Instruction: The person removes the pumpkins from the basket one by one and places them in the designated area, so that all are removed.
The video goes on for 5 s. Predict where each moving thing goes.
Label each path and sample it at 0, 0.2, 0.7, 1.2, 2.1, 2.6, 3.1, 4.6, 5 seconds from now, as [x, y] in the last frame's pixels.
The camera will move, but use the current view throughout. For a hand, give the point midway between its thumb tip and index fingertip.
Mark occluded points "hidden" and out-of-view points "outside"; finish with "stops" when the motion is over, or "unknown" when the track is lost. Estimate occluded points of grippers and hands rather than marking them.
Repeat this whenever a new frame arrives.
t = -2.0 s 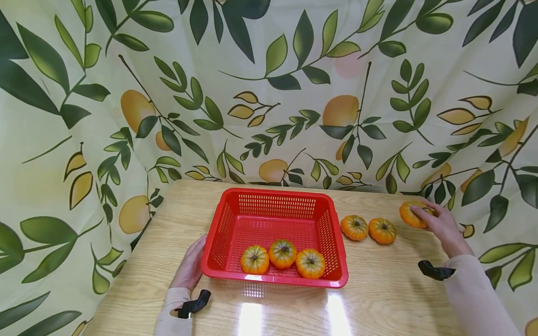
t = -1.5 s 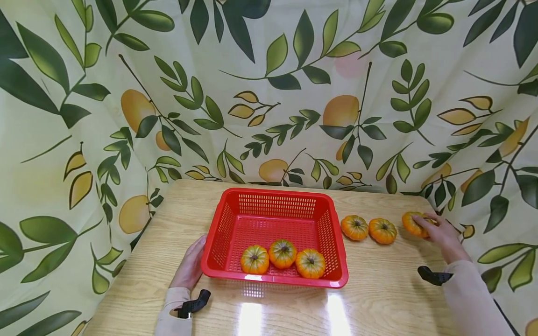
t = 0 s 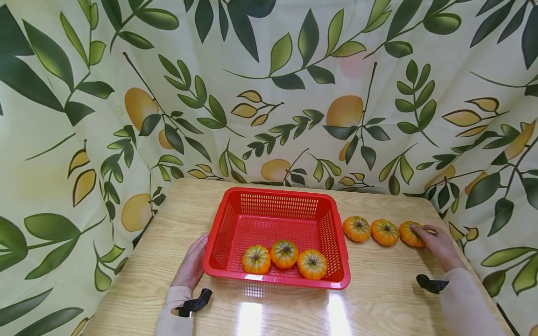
right hand: [431, 227] [439, 223] [431, 202] [389, 189] [320, 188] [299, 193] [279, 205] [272, 248] [273, 249]

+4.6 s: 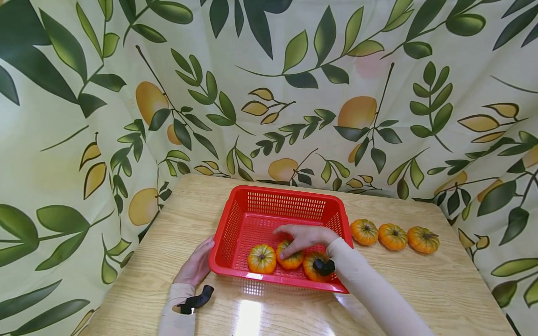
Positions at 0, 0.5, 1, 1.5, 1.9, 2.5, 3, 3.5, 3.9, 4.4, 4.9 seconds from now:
small orange pumpkin with a green top: [289, 255] [290, 253] [291, 250] [290, 248] [287, 237] [296, 222] [310, 219] [328, 220] [343, 218] [362, 225] [372, 237]
right hand: [278, 248] [279, 249] [278, 246] [282, 252] [278, 239] [288, 222] [300, 216] [320, 210] [337, 206] [357, 211] [368, 223]

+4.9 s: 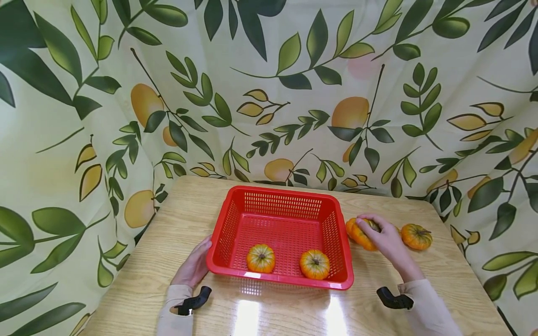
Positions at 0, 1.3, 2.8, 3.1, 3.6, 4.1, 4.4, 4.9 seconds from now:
small orange pumpkin with a green top: [367, 234] [368, 255] [366, 261] stops
right hand: [362, 220] [364, 244] [361, 252] [362, 252] [367, 242] [366, 225] [355, 220] [333, 219]

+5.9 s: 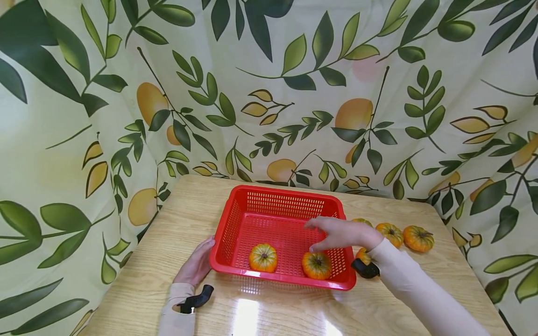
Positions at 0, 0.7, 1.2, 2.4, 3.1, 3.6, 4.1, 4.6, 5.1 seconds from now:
small orange pumpkin: [316, 265] [316, 265] [316, 265] [313, 261] [313, 237] [314, 234] [320, 227] [333, 222] [353, 221]
right hand: [310, 244] [312, 258] [315, 267] [312, 262] [311, 237] [312, 230] [319, 221] [335, 214] [357, 211]

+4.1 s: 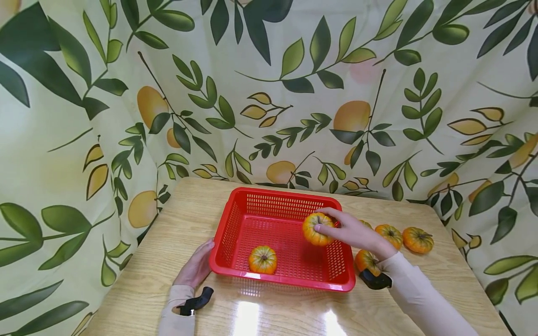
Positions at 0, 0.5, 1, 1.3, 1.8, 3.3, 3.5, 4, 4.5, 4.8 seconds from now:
small orange pumpkin: [319, 229] [332, 223] [351, 222] [361, 221] [375, 225] [403, 245] [404, 249] [403, 257] [402, 261] [402, 263]
right hand: [318, 223] [334, 215] [356, 213] [368, 212] [383, 218] [416, 240] [417, 244] [418, 251] [416, 255] [416, 256]

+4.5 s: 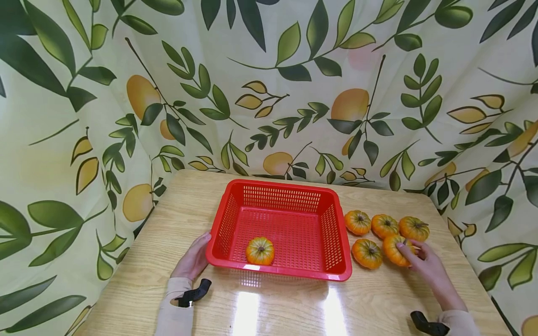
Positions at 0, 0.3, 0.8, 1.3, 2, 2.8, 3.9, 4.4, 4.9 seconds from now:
right hand: [413, 244] [412, 245] [410, 247] [410, 247] [411, 248] [409, 215] [346, 187] [317, 187] [297, 189]

